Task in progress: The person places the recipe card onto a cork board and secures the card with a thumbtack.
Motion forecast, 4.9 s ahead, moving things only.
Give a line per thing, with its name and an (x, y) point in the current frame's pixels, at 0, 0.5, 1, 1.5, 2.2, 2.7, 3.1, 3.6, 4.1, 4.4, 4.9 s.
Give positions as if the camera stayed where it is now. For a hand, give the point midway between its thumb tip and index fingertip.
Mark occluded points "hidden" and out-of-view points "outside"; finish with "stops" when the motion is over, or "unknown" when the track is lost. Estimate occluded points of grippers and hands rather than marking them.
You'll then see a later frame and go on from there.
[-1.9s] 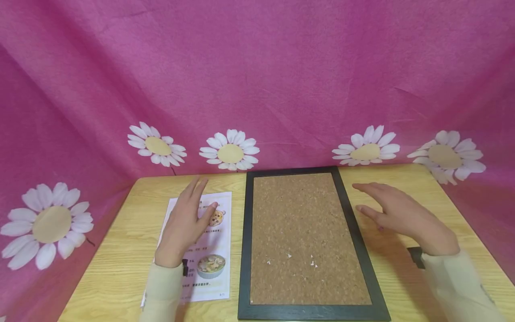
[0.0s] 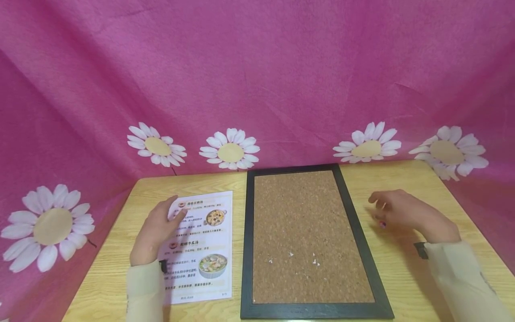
laminated recipe card: (196, 245) (196, 245) (196, 245) (197, 245) (196, 246) (188, 224) (183, 199) (212, 191) (255, 210) (278, 227) (294, 231)
left hand: (187, 200) (185, 208) (187, 222) (185, 232) (177, 231) (170, 207) (163, 192) (190, 186) (230, 196) (253, 205) (262, 212)
right hand: (369, 206) (377, 215) (380, 219) (383, 220) (385, 220) (388, 213) (393, 207) (391, 202) (389, 198) (387, 198) (377, 198)

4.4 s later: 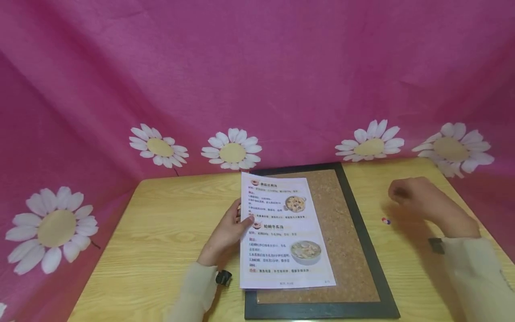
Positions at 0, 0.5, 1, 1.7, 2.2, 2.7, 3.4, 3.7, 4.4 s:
laminated recipe card: (282, 226) (297, 231) (306, 231) stops
left hand: (256, 204) (265, 212) (269, 210) (268, 211) (258, 210) stops
right hand: (390, 196) (381, 196) (365, 193) (342, 174) (331, 170) (328, 175) stops

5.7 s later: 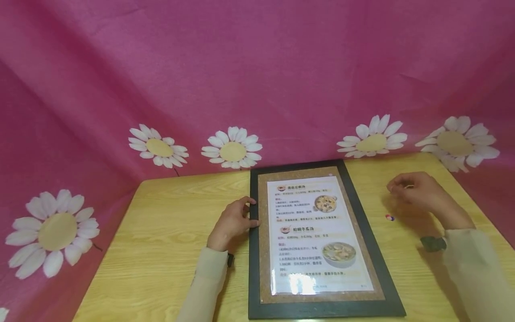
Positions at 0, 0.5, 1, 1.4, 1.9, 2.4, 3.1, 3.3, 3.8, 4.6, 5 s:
right hand: (385, 189) (392, 216) (388, 214) (391, 202) (362, 189) (312, 178) (278, 179) (278, 179) (277, 179) (281, 179) (279, 171)

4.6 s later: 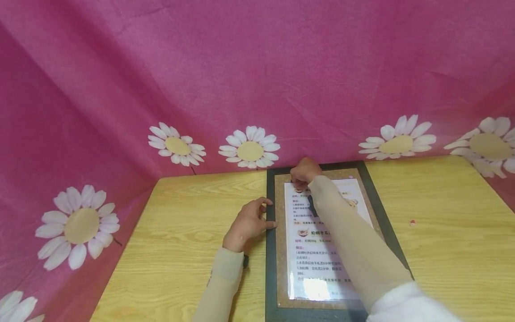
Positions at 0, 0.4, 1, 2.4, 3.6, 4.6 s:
right hand: (298, 180) (297, 172) (375, 184) (406, 230) (393, 296) (394, 298)

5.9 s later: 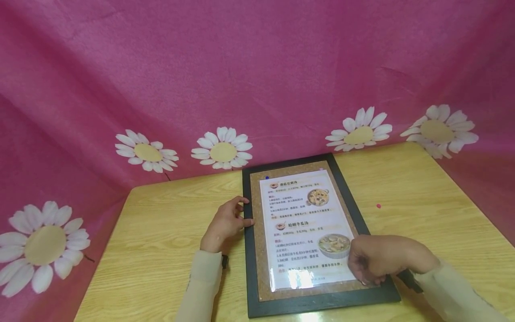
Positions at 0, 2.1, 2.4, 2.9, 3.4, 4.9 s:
right hand: (365, 275) (367, 206) (377, 201) (362, 206) (296, 255) (292, 281)

